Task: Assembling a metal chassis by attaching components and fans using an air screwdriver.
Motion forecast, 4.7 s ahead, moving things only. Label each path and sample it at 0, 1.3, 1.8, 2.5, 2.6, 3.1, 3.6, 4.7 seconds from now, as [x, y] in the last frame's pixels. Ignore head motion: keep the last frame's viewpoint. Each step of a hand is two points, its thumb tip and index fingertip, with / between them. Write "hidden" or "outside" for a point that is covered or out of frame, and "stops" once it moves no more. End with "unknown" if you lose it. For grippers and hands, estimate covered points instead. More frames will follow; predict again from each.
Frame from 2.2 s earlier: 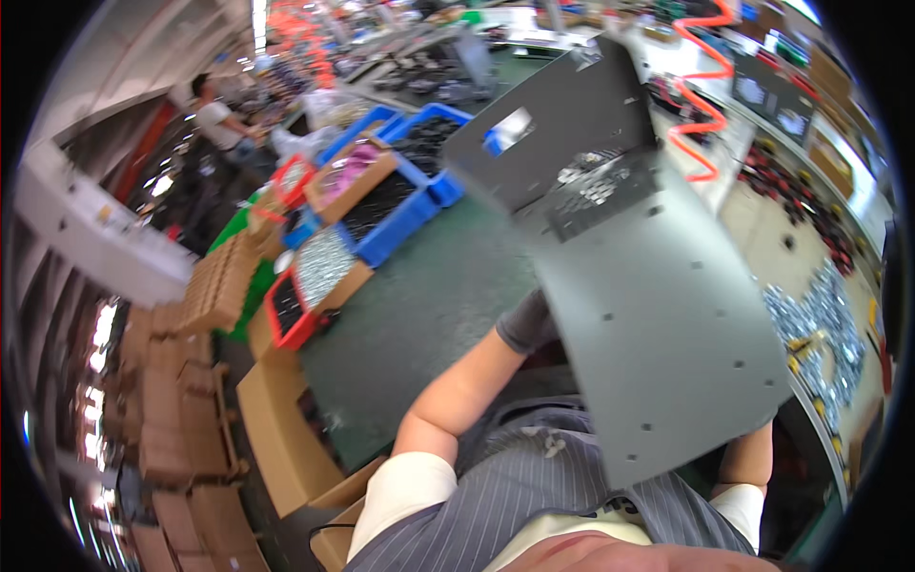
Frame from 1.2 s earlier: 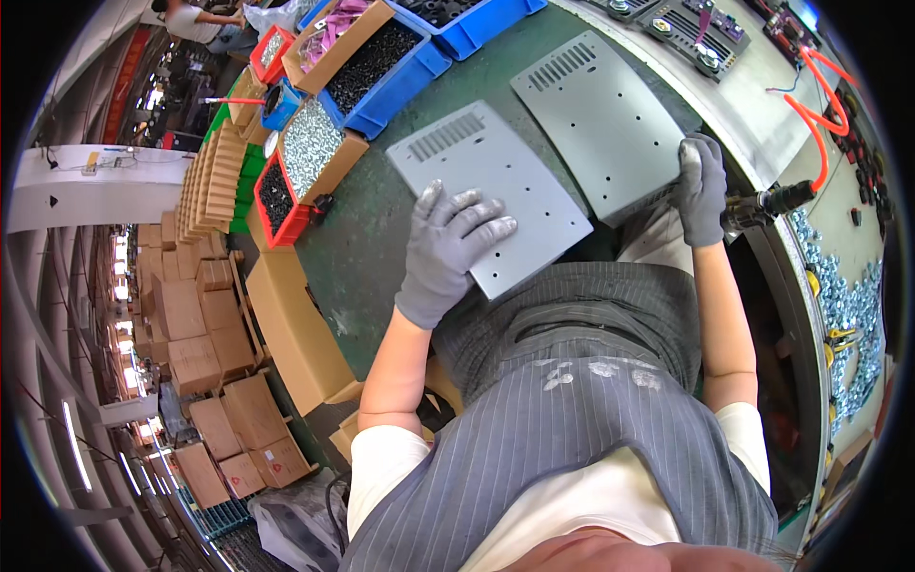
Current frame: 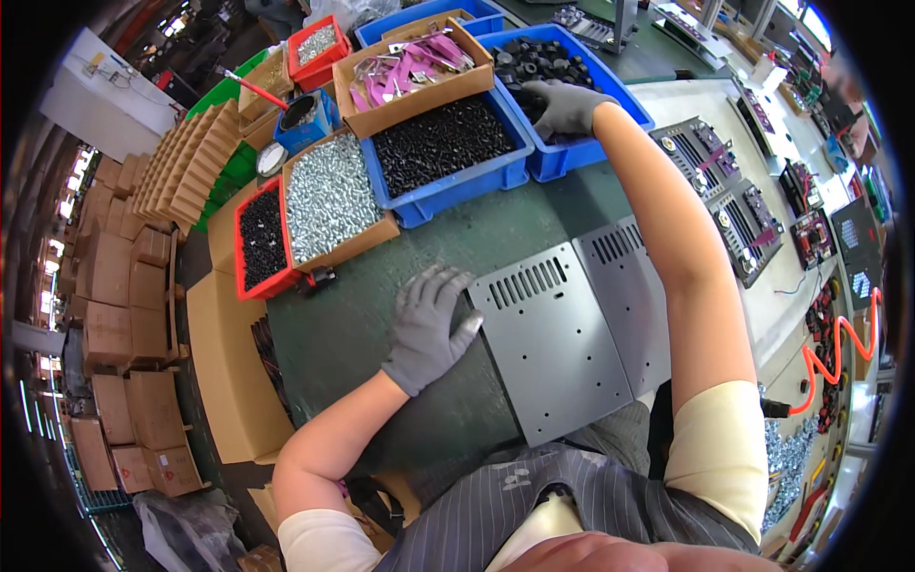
air screwdriver: [772, 409] [772, 409] [772, 409] [772, 409] [772, 409] [772, 409] [772, 409] [739, 391]
right hand: [538, 132]/[528, 87] [545, 115]/[545, 91] [541, 97]/[544, 83] [556, 328]/[541, 300] [552, 336]/[540, 296] [611, 358]/[639, 284] [654, 334]/[663, 281] [726, 405]/[729, 395]

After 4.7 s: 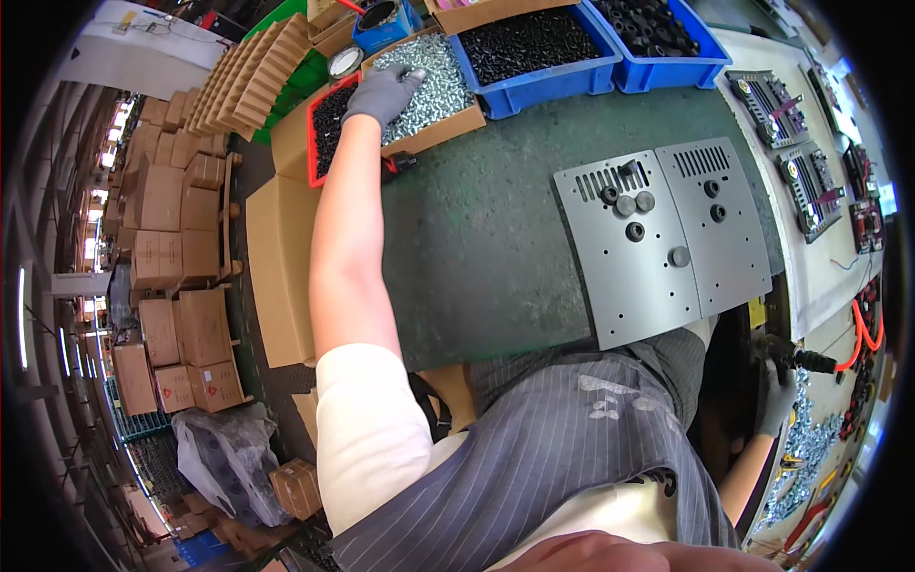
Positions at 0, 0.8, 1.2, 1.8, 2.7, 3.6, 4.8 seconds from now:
air screwdriver: [786, 353] [782, 354] [784, 354] [809, 331] [778, 311] [695, 154] [691, 187]
handful of silver screws: hidden [387, 75] [388, 85] [572, 250] [613, 305] hidden [525, 184]
round black rubber foot: [609, 194] [609, 194] [609, 194] [609, 194] [609, 194] [574, 189] [574, 188]
left hand: [422, 70]/[403, 59] [384, 59]/[386, 57] [384, 61]/[393, 52] [565, 213]/[592, 222] [626, 260]/[649, 292] [575, 197]/[569, 175] [535, 157]/[544, 153]
right hand: [773, 363]/[777, 354] [765, 359]/[779, 334] [767, 355]/[783, 338] [802, 324]/[825, 286] [794, 309]/[813, 266] [698, 121]/[687, 82] [694, 152]/[650, 118]

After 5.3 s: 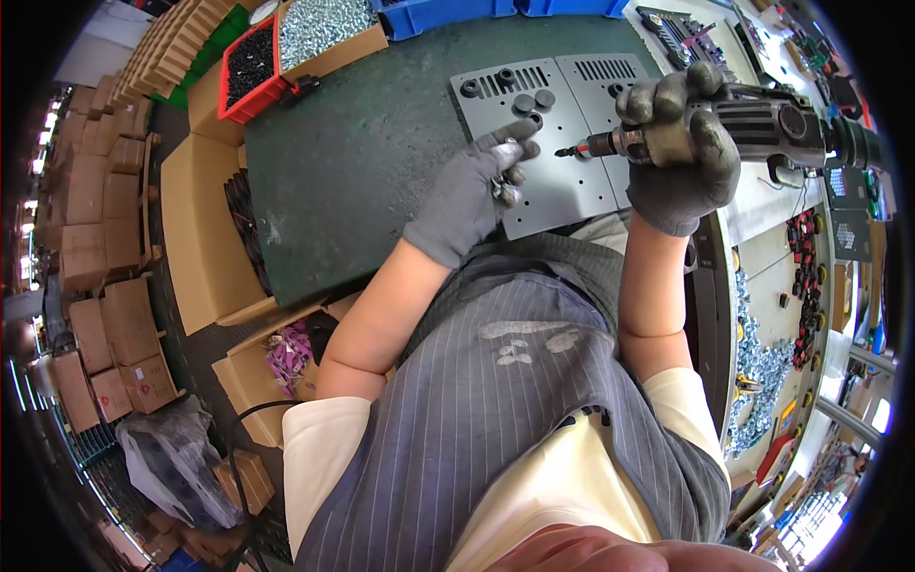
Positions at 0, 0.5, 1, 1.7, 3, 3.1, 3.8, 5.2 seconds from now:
air screwdriver: [722, 134] [749, 189] [741, 145] outside [745, 133] [751, 140] [757, 140] outside
handful of silver screws: [500, 186] [545, 208] hidden hidden [534, 158] [537, 162] hidden hidden
round black rubber foot: [505, 77] [505, 77] [505, 77] [552, 72] stops
round black rubber foot: [545, 99] [545, 99] [545, 99] [545, 99] [545, 99] [545, 99] [549, 103] [570, 76]
left hand: [508, 145]/[532, 134] [548, 159]/[585, 194] [554, 118]/[544, 99] [550, 82]/[542, 68] [539, 121]/[562, 122] [545, 123]/[570, 126] [559, 112]/[553, 98] [578, 80]/[565, 70]
right hand: [721, 134]/[699, 68] [724, 199]/[730, 130] [751, 148]/[731, 97] outside [723, 143]/[729, 64] [730, 151]/[738, 76] [760, 146]/[745, 101] [579, 6]/outside

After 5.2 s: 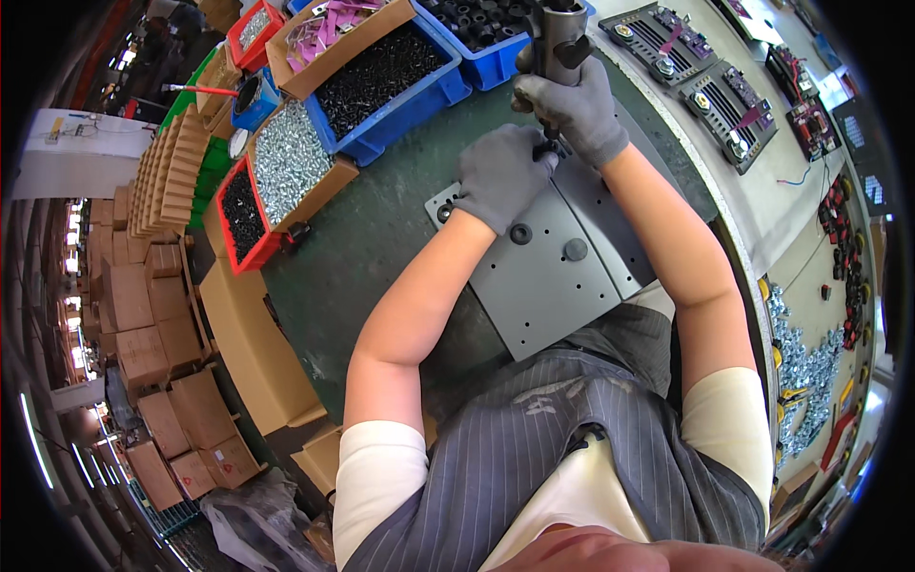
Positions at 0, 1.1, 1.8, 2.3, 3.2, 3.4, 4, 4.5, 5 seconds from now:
air screwdriver: [560, 50] [768, 278] [786, 288] [744, 99] [636, 17] [690, 28] [771, 279] [747, 373] [749, 364]
handful of silver screws: hidden [539, 266] [586, 304] hidden hidden hidden [519, 238] [561, 317] [583, 324]
round black rubber foot: [600, 159] [600, 159] [600, 159] [594, 122] [615, 110] stops
left hand: [556, 156]/[540, 145] [537, 225]/[555, 213] [607, 255]/[628, 243] [602, 133]/[592, 114] [623, 122]/[610, 106] [619, 116]/[611, 105] [520, 205]/[533, 180] [564, 272]/[599, 278] [594, 271]/[624, 291]
right hand: [524, 86]/[521, 61] [773, 288]/[769, 189] [783, 291]/[792, 209] [727, 94]/[715, 59] [609, 37]/[602, 19] [649, 45]/[642, 11] [719, 305]/[722, 218] [736, 389]/[770, 299] [740, 372]/[775, 298]

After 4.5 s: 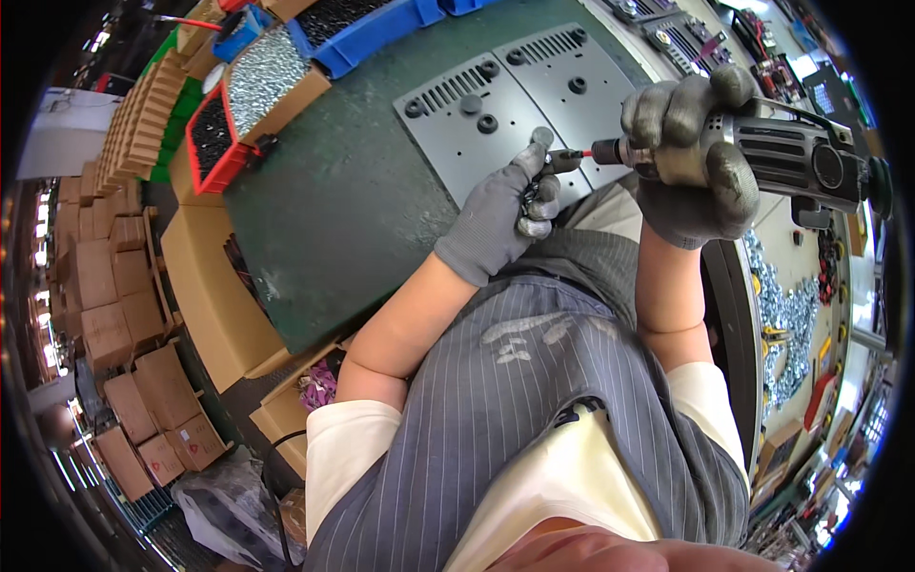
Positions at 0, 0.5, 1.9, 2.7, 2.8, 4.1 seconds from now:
air screwdriver: [736, 154] [737, 165] [727, 88] [758, 139] [755, 144] [747, 142]
handful of silver screws: [530, 197] [555, 201] hidden [553, 175] [555, 191] hidden
round black rubber foot: [578, 86] [578, 86] [663, 140] [663, 128] stops
round black rubber foot: [542, 136] [542, 136] [542, 136] [542, 136] [542, 136] [542, 117]
left hand: [531, 148]/[567, 158] [562, 147]/[594, 167] [660, 136]/[654, 122] [559, 135]/[578, 136] [566, 149]/[588, 149] [555, 130]/[541, 110]
right hand: [732, 178]/[728, 73] [730, 180]/[738, 94] [704, 89]/[701, 68] [771, 159]/[751, 71] [770, 166]/[751, 71] [750, 143]/[729, 89]

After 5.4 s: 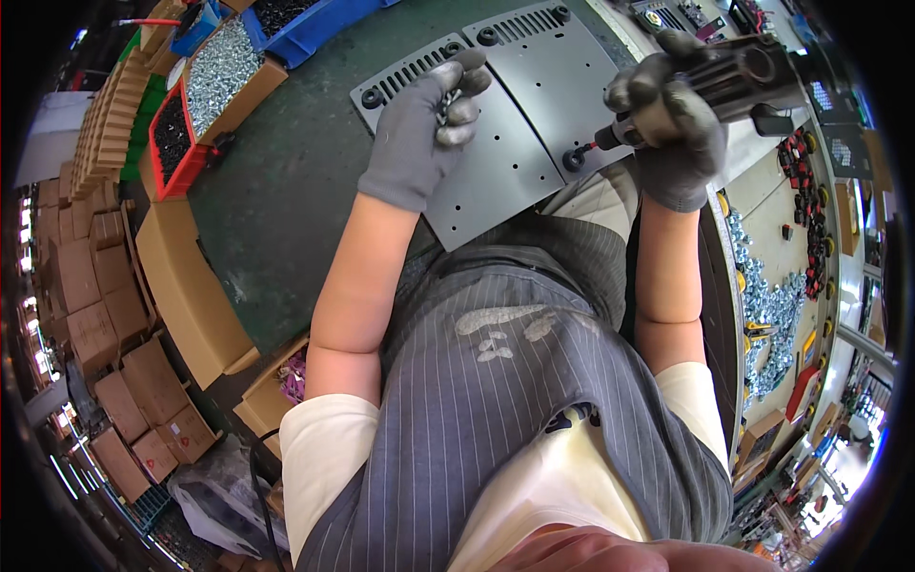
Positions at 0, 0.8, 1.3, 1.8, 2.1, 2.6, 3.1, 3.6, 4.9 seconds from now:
air screwdriver: [703, 92] [713, 155] [716, 158] [712, 158] [699, 149] [630, 99] [653, 109] [699, 169] [693, 156]
handful of silver screws: [446, 107] [495, 203] hidden hidden hidden hidden [451, 150] [494, 209] hidden
round black rubber foot: [450, 112] [450, 112] [450, 112] [451, 113] [540, 181] [545, 175] [538, 178] stops
round black rubber foot: [435, 88] [435, 88] [435, 88] [435, 88] [435, 88] [435, 88] [435, 88] [435, 88] [448, 168]
left hand: [465, 71]/[485, 64] [502, 148]/[534, 164] [526, 155]/[552, 178] [476, 127]/[448, 102] [547, 199]/[542, 171] [546, 187]/[537, 163] [459, 109]/[481, 99] [500, 148]/[534, 173] [451, 153]/[449, 144]
right hand: [687, 102]/[662, 32] [718, 169]/[722, 55] [732, 175]/[717, 81] [729, 160]/[703, 78] [681, 152]/[672, 81] [556, 131]/[559, 85] [601, 134]/[595, 58] [682, 175]/[694, 62] [706, 163]/[670, 80]

